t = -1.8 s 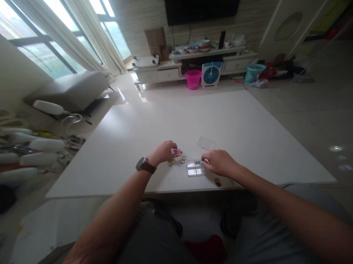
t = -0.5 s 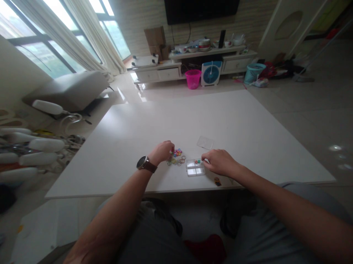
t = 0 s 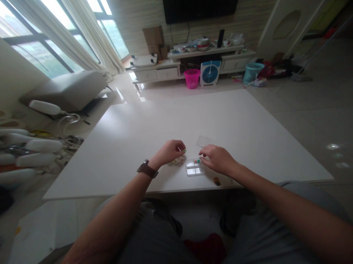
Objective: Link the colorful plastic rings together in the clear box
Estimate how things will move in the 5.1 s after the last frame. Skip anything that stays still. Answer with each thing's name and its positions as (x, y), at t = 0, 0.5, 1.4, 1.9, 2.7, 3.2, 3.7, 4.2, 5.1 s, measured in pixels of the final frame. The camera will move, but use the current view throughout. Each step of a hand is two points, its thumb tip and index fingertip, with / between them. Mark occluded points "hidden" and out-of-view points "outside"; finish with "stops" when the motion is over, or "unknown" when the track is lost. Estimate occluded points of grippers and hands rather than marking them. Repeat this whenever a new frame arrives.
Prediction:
lime green plastic ring: (183, 151) (194, 155) (197, 158) (197, 157) (196, 155) (195, 157) (197, 156) (196, 154) (193, 158)
left hand: (184, 152)/(184, 152) (197, 156)/(194, 155) (199, 156)/(197, 160) (199, 157)/(197, 160) (197, 156)/(196, 159) (197, 158)/(195, 160) (197, 157)/(197, 160) (197, 155)/(199, 158) (195, 159)/(191, 161)

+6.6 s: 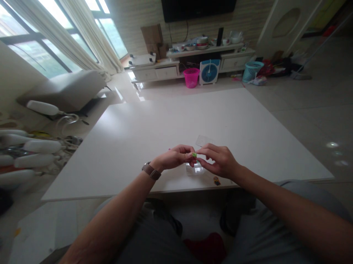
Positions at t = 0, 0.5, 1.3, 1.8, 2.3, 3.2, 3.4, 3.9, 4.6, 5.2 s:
lime green plastic ring: (194, 155) (195, 155) (197, 156) (198, 161) stops
pale pink plastic ring: hidden hidden hidden hidden hidden hidden hidden hidden (169, 150) (195, 155)
left hand: (194, 155)/(194, 159) (195, 156)/(196, 159) (197, 158)/(196, 158) (190, 148)/(190, 148) (190, 149)/(189, 149) (184, 152)/(186, 155) (183, 152)/(184, 155) (168, 148)/(169, 148) (169, 151)/(170, 152) (197, 157)/(196, 155)
right hand: (199, 160)/(196, 155) (200, 160)/(196, 155) (199, 158)/(196, 158) (198, 161)/(198, 162) (197, 162)/(198, 164) (203, 164)/(203, 167) (203, 164)/(202, 167) (203, 162)/(203, 165) (204, 160)/(204, 162) (197, 157)/(194, 158)

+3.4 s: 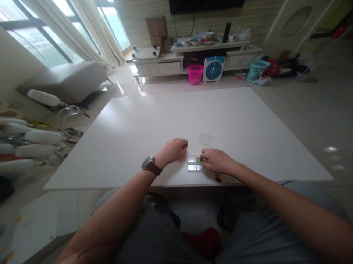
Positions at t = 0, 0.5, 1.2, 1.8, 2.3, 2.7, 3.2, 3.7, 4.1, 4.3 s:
pale pink plastic ring: hidden hidden (171, 146) (198, 151) (200, 155) (200, 158) hidden hidden hidden hidden
left hand: (185, 148)/(186, 151) (170, 144)/(172, 144) (171, 146)/(172, 147) (200, 153)/(199, 152) (197, 153)/(197, 151) (188, 151)/(191, 152) (187, 151)/(190, 151) (186, 151)/(189, 152) (186, 151)/(188, 152) (184, 149)/(185, 151)
right hand: (204, 161)/(203, 164) (205, 159)/(204, 162) (206, 157)/(206, 159) (200, 154)/(197, 154) (202, 157)/(201, 157) (202, 159)/(201, 163) (202, 159)/(201, 161) (202, 160)/(204, 163) stops

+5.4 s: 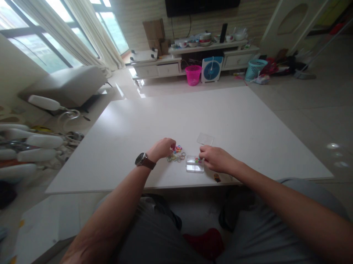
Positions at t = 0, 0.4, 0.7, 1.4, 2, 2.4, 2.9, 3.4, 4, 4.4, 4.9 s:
magenta plastic ring: (174, 149) (174, 148) (173, 148) (195, 152) (200, 157) (200, 159) stops
left hand: (170, 151)/(174, 150) (174, 149)/(175, 149) (170, 149)/(173, 149) (197, 154)/(195, 151) (191, 155)/(193, 153) (189, 156)/(192, 157) (188, 155)/(192, 157) (188, 156)/(192, 157) (181, 148)/(184, 148) (175, 149)/(178, 147) (175, 151)/(182, 148)
right hand: (202, 160)/(204, 162) (204, 160)/(205, 162) (204, 159)/(205, 161) (197, 154)/(197, 155) (201, 157)/(199, 157) (201, 159)/(199, 162) (201, 159)/(201, 160) (203, 159)/(204, 162) stops

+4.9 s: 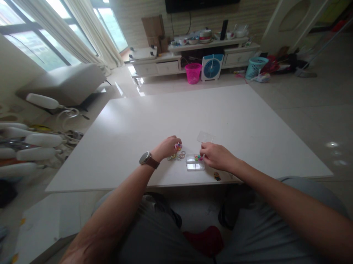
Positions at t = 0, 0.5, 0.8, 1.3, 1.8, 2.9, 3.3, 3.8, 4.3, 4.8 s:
orange plastic ring: (176, 150) (176, 150) (176, 150) (177, 149) (178, 149) (197, 153) (196, 156) stops
blue plastic ring: hidden hidden hidden hidden hidden hidden (179, 146) (178, 146) (194, 154) (200, 157)
left hand: (175, 149)/(182, 146) (177, 149)/(182, 145) (176, 149)/(182, 145) (177, 148)/(183, 144) (177, 149)/(184, 144) (191, 151)/(193, 145) (174, 150)/(176, 149) (172, 151)/(175, 152) (194, 156)/(195, 151) (192, 150)/(191, 147)
right hand: (204, 156)/(205, 159) (204, 156)/(205, 159) (204, 156)/(205, 159) (203, 156)/(205, 158) (203, 156)/(205, 159) (199, 154)/(198, 155) (198, 158)/(199, 158) (202, 154)/(201, 153) (196, 158)/(194, 157) (201, 157)/(202, 157)

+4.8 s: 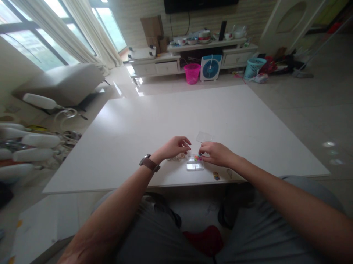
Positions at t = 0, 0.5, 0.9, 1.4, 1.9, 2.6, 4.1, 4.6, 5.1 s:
red-pink plastic ring: hidden hidden hidden (177, 147) (177, 147) (176, 147) (194, 157) (196, 157) (198, 157)
left hand: (192, 150)/(191, 147) (186, 146)/(187, 144) (186, 147)/(187, 145) (178, 142)/(179, 142) (175, 147)/(179, 147) (176, 148)/(177, 149) (190, 158)/(191, 160) stops

